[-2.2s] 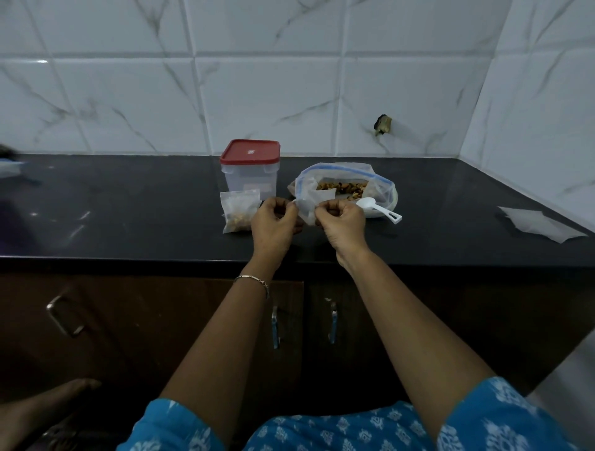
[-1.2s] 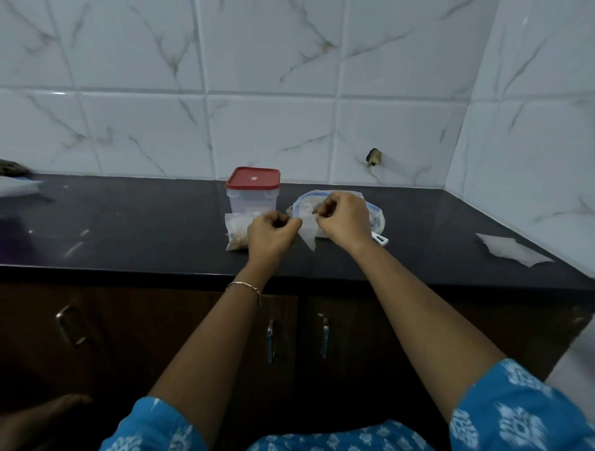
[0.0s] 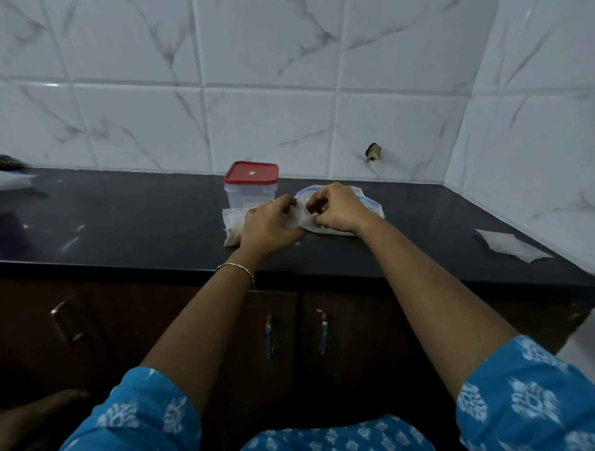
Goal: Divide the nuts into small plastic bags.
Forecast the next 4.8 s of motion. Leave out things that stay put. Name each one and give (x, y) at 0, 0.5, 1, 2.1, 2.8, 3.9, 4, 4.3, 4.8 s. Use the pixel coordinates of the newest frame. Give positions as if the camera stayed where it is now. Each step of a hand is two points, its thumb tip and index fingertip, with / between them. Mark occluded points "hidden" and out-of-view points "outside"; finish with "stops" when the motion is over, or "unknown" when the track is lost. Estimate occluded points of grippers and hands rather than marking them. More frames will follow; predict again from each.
small clear zip bag: (297, 218) (295, 223) (289, 224) (285, 213) (305, 210) stops
white plastic spoon: hidden hidden hidden (352, 215) hidden (327, 210) stops
left hand: (305, 228)/(294, 203) (316, 235)/(299, 202) (310, 226)/(296, 216) (299, 200)/(283, 201) (318, 207)/(306, 200) (319, 205)/(307, 203) (320, 205)/(309, 204) (323, 204)/(313, 201) (320, 206)/(310, 196)
right hand: (315, 223)/(305, 212) (296, 231)/(305, 225) (343, 202)/(334, 198) (368, 218)/(366, 217) (345, 205)/(340, 200) (337, 211)/(329, 205) (336, 211)/(326, 207) (338, 212)/(325, 210) (333, 208)/(330, 210)

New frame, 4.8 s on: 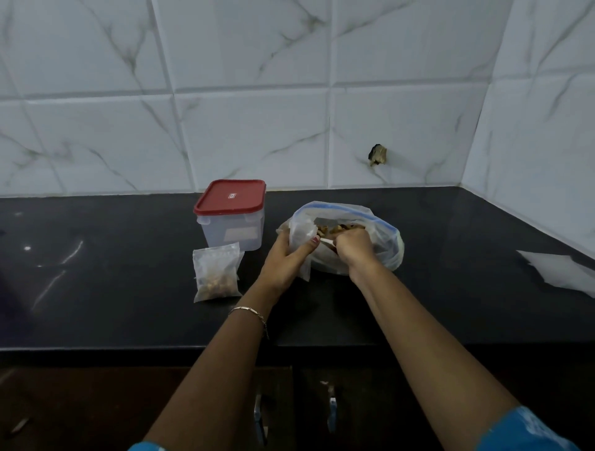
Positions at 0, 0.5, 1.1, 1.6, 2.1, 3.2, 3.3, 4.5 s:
small clear zip bag: (301, 243) (299, 248) (306, 255) (301, 254) (296, 249) (299, 245) (300, 246) (301, 253)
white plastic spoon: (325, 241) (344, 235) (333, 234) (307, 235) (350, 240) hidden hidden (323, 224)
left hand: (317, 239)/(304, 223) (321, 245)/(299, 235) (326, 256)/(301, 238) (321, 249)/(297, 234) (311, 244)/(292, 234) (313, 244)/(304, 232) (314, 246)/(306, 233) (324, 250)/(305, 238)
right hand: (335, 234)/(330, 236) (352, 232)/(344, 236) (356, 237)/(334, 234) (327, 229)/(312, 220) (373, 238)/(358, 230) (344, 249)/(333, 246) (341, 246)/(335, 243) (343, 225)/(331, 228)

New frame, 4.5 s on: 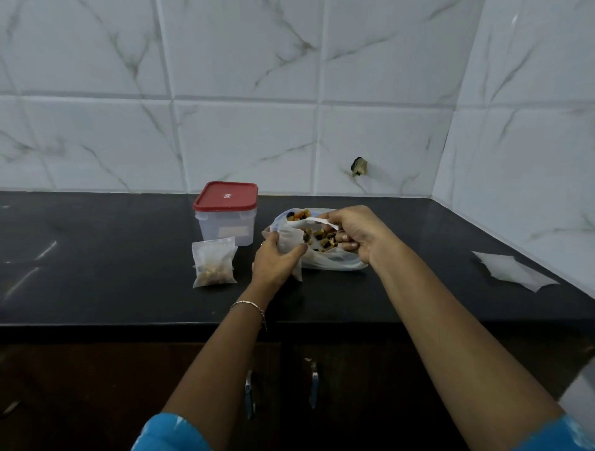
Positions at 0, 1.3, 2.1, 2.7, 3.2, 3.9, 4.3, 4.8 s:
small clear zip bag: (291, 245) (289, 246) (295, 251) (279, 260) (281, 264) (285, 265) stops
white plastic spoon: (311, 219) (345, 243) (347, 249) stops
left hand: (311, 243)/(294, 233) (306, 253)/(286, 232) (312, 265)/(285, 236) (292, 288)/(282, 258) (263, 249)/(264, 251) (270, 251)/(274, 250) (277, 256)/(280, 254) (281, 260)/(282, 257)
right hand: (328, 222)/(317, 224) (362, 240)/(359, 236) (318, 248)/(324, 246) (297, 247)/(298, 247) (299, 247)/(300, 247) (298, 246)/(295, 246) (292, 251)/(292, 250) (287, 255)/(285, 253)

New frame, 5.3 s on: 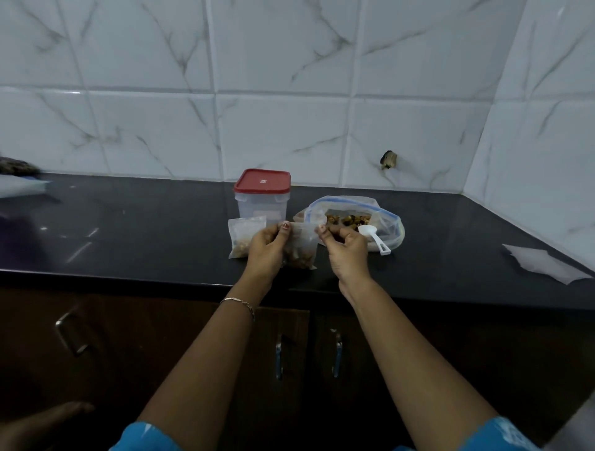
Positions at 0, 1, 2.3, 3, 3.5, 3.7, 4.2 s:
small clear zip bag: (301, 245) (249, 235) (244, 237) stops
small clear zip bag: (544, 263) (544, 263) (548, 255) (496, 224) (374, 236) (331, 230) (301, 234)
left hand: (288, 224)/(298, 229) (244, 236)/(231, 236) (461, 255)/(452, 259) (429, 233)/(432, 235) (351, 226)/(353, 233) (314, 227)/(314, 234) (299, 244)/(305, 241)
right hand: (318, 224)/(316, 227) (267, 245)/(272, 232) (516, 258)/(541, 254) (501, 213)/(494, 206) (378, 225)/(372, 227) (346, 223)/(353, 223) (300, 234)/(308, 235)

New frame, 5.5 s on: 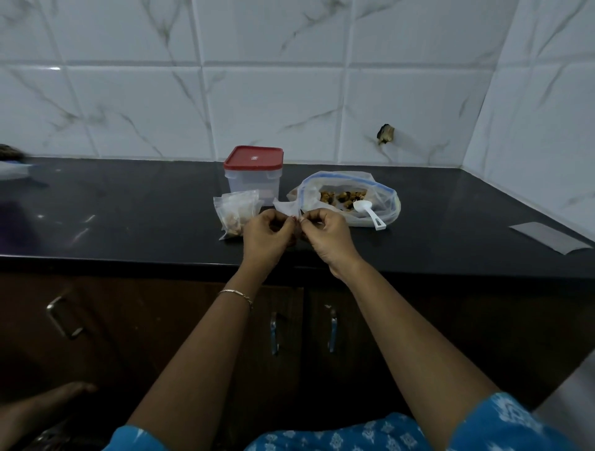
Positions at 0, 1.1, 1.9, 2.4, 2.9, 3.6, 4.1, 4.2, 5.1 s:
small clear zip bag: (290, 212) (296, 211) (302, 218) (310, 212) (306, 211) (300, 201) (304, 203) stops
white plastic spoon: (370, 212) (370, 212) (370, 212) (370, 212) (370, 212) (351, 196) (335, 190) (333, 189) (332, 197)
left hand: (294, 218)/(294, 224) (293, 213)/(289, 215) (301, 228)/(296, 209) (325, 223)/(305, 195) (324, 209)/(302, 190) (311, 201)/(299, 191) (312, 203)/(302, 189) (313, 203)/(303, 188) (313, 204)/(304, 193)
right hand: (299, 219)/(297, 221) (304, 213)/(302, 210) (318, 213)/(310, 210) (327, 212)/(321, 207) (376, 217)/(383, 216) (369, 195)/(360, 191) (347, 190)/(339, 183) (346, 190)/(338, 185) (346, 193)/(335, 194)

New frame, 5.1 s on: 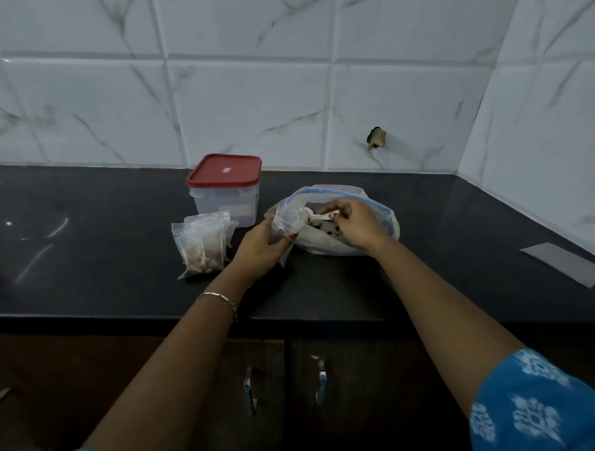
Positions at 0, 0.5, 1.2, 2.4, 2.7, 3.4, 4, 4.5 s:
white plastic spoon: (318, 217) (325, 228) (319, 215) (300, 223) (291, 224) (353, 212) (351, 207) (351, 212)
left hand: (295, 230)/(285, 214) (300, 232)/(295, 219) (300, 230)/(291, 209) (307, 236)/(285, 218) (304, 236)/(281, 219) (310, 244)/(292, 219) (311, 246)/(300, 228) (310, 247)/(301, 231)
right hand: (335, 213)/(321, 213) (336, 224)/(327, 223) (332, 219)/(324, 217) (324, 214)/(306, 215) (317, 220)/(305, 211) (383, 211)/(365, 205) (360, 219)/(357, 219) (364, 218)/(357, 210)

